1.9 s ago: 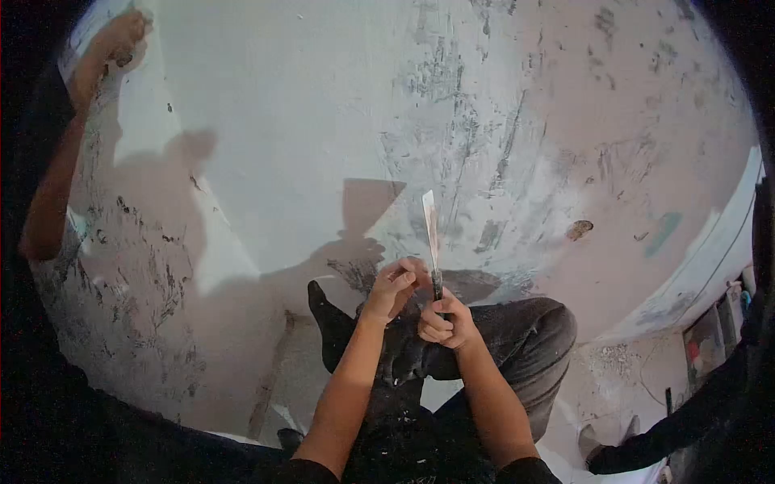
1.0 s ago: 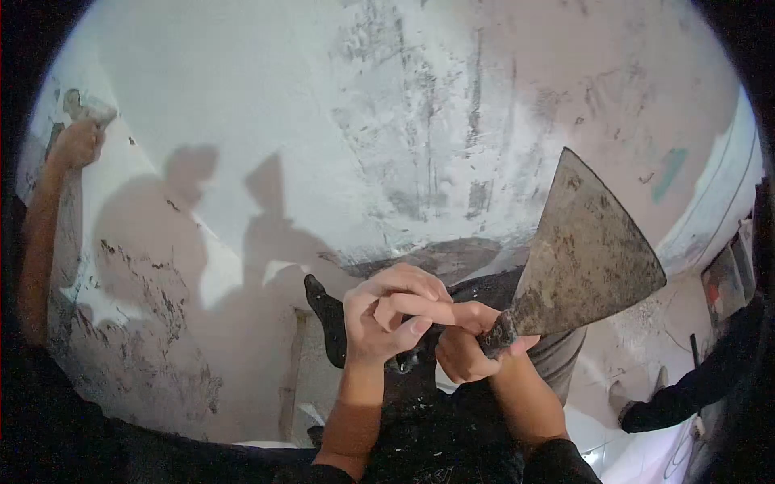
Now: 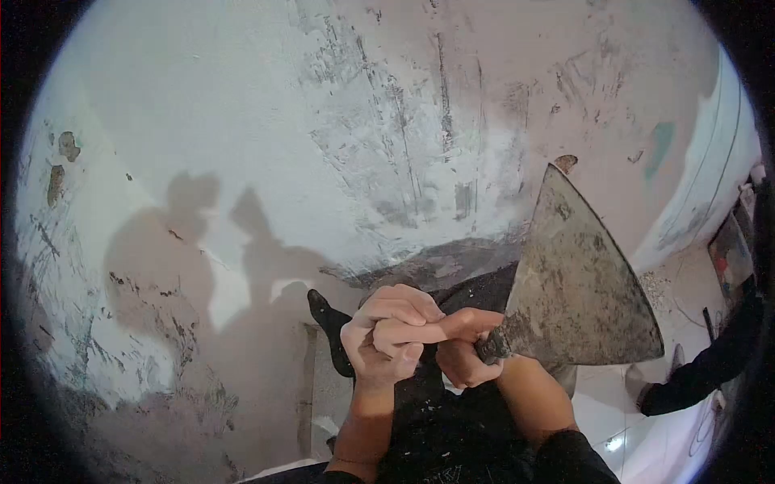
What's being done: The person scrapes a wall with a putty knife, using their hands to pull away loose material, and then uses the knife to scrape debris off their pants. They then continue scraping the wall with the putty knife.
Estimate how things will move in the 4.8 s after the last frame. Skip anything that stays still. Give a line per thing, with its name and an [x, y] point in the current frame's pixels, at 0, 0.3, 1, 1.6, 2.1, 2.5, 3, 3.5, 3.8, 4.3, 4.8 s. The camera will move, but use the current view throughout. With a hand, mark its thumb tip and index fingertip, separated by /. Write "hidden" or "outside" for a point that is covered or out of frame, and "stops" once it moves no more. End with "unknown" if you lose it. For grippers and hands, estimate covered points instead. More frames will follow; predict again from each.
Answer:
metal putty knife with black handle: [551, 305] [544, 310] [531, 277] [380, 264] [360, 208] [391, 194] [375, 205] [371, 206] [376, 207] [373, 205] [360, 205]
left hand: [421, 345]/[417, 316] [427, 348]/[422, 323] [431, 319]/[428, 286] [356, 262]/[361, 248] [361, 215]/[373, 207] [354, 232]/[376, 231] [347, 238]/[364, 244] stops
right hand: [494, 340]/[404, 336] [518, 344]/[398, 349] [511, 320]/[423, 314] [418, 282]/[416, 240] [419, 178]/[353, 147] [459, 202]/[438, 229] [419, 222]/[417, 236] [416, 217]/[415, 240] [403, 222]/[417, 238] [405, 205]/[410, 230] [391, 222]/[401, 240]

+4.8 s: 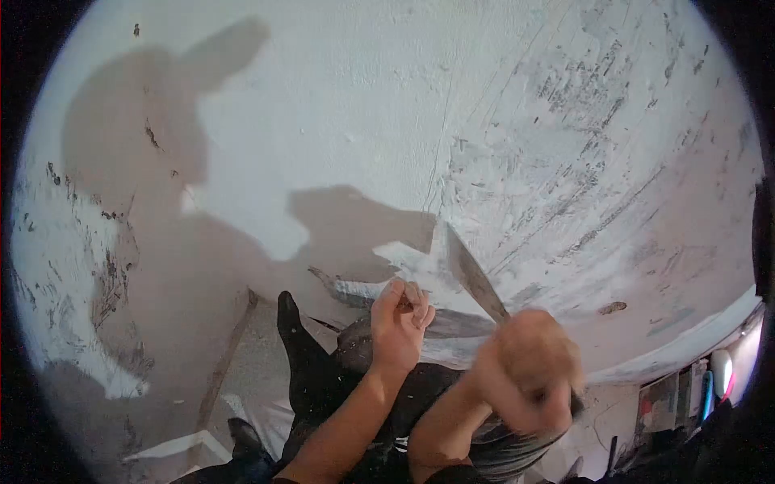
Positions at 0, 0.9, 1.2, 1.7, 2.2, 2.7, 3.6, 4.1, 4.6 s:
metal putty knife with black handle: [496, 309] [502, 317] [504, 313] [503, 304] [515, 310] [507, 319] [489, 301] [470, 303] [468, 303]
right hand: [562, 390]/[531, 386] [574, 409]/[536, 402] [578, 399]/[544, 396] [559, 360]/[535, 360] [595, 375]/[562, 370] [571, 367]/[551, 378] [577, 343]/[547, 354] [557, 337]/[529, 351] [550, 343]/[528, 356]

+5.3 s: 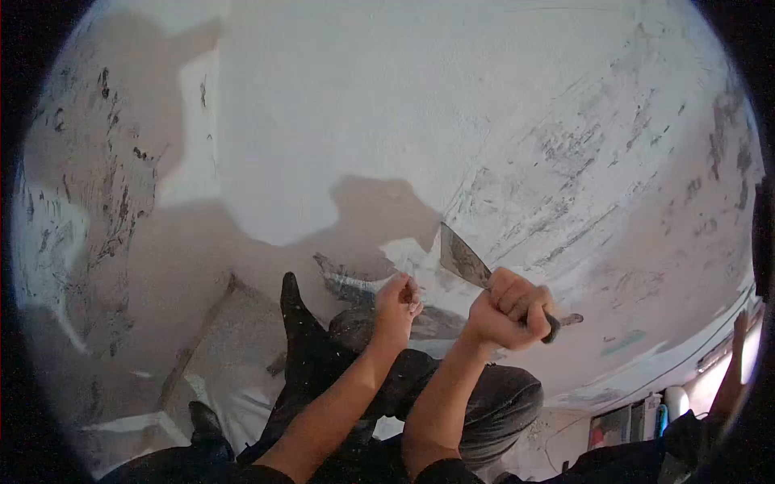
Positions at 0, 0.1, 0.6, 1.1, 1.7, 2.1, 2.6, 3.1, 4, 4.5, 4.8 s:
metal putty knife with black handle: [481, 276] [494, 284] [500, 296] [557, 420] [576, 469] [462, 440] [513, 413] [492, 380] [474, 374] [468, 380] [464, 379]
left hand: [403, 276]/[408, 293] [401, 273]/[406, 291] [404, 276]/[411, 290] [316, 353]/[323, 361] [229, 432]/[237, 436] [375, 390]/[390, 371] [246, 365]/[254, 343] [286, 316]/[292, 299] [279, 326]/[300, 304] [282, 327]/[298, 305] [296, 309]/[299, 304]
right hand: [538, 305]/[520, 318] [547, 319]/[529, 333] [575, 322]/[550, 337] [536, 409]/[548, 409] [573, 462]/[547, 465] [504, 427]/[503, 410] [536, 446]/[537, 420] [479, 412]/[502, 390] [471, 410]/[490, 390] stops

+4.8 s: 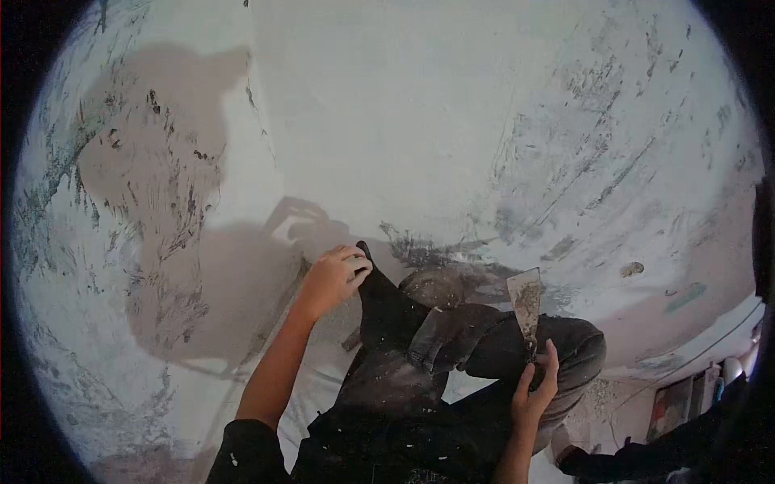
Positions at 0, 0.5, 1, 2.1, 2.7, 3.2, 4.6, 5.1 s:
metal putty knife with black handle: [529, 330] [529, 329] [532, 329] [531, 332] [529, 333] [531, 327] [526, 231] [524, 232]
right hand: [532, 364]/[549, 341] [534, 365]/[551, 343] [538, 365]/[554, 342] [540, 364]/[557, 342] [534, 364]/[553, 341] [536, 365]/[550, 344] [522, 282]/[545, 242] [516, 279]/[542, 240]

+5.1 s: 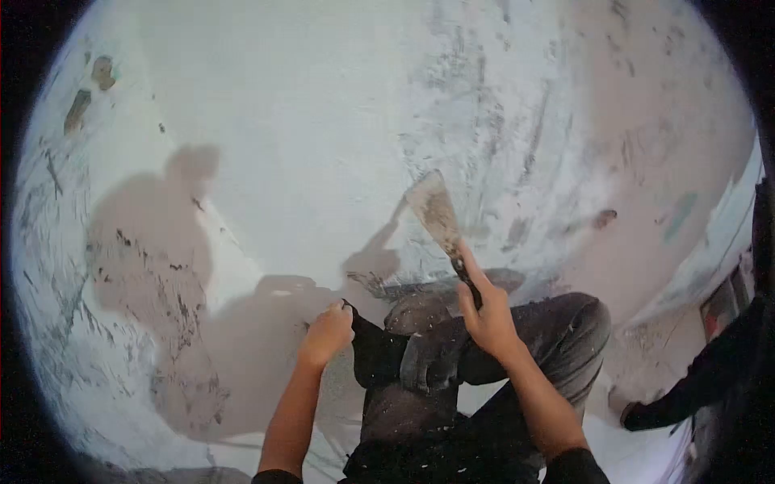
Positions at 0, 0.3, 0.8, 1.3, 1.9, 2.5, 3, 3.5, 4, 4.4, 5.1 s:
metal putty knife with black handle: [449, 242] [450, 243] [455, 245] [451, 265] [456, 260] [449, 273] stops
left hand: [347, 331]/[343, 320] [345, 326]/[345, 319] [346, 319]/[344, 314] [348, 327]/[347, 321] [346, 323]/[345, 318] [353, 322]/[351, 319] [350, 328]/[348, 316] [350, 331]/[349, 323] [351, 334]/[349, 305] [347, 332]/[354, 306] [346, 337]/[357, 310]
right hand: [461, 288]/[467, 242] [461, 290]/[470, 245] [464, 294]/[476, 248] [464, 312]/[469, 269] [462, 310]/[473, 268] stops

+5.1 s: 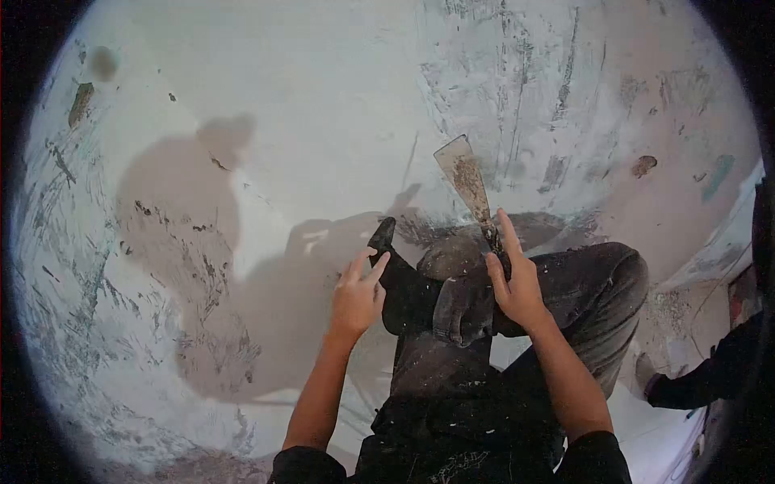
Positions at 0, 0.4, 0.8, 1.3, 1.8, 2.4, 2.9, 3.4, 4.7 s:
metal putty knife with black handle: [480, 209] [479, 210] [478, 209] [481, 208] [487, 206] [488, 209] [486, 206] [487, 205] [495, 206]
left hand: [375, 284]/[386, 255] [373, 287]/[384, 263] [362, 287]/[371, 275] [373, 277]/[372, 266] [369, 278]/[376, 266] [371, 272]/[368, 266] [370, 274]/[373, 263] [367, 276]/[368, 267] [277, 220]/[277, 215]

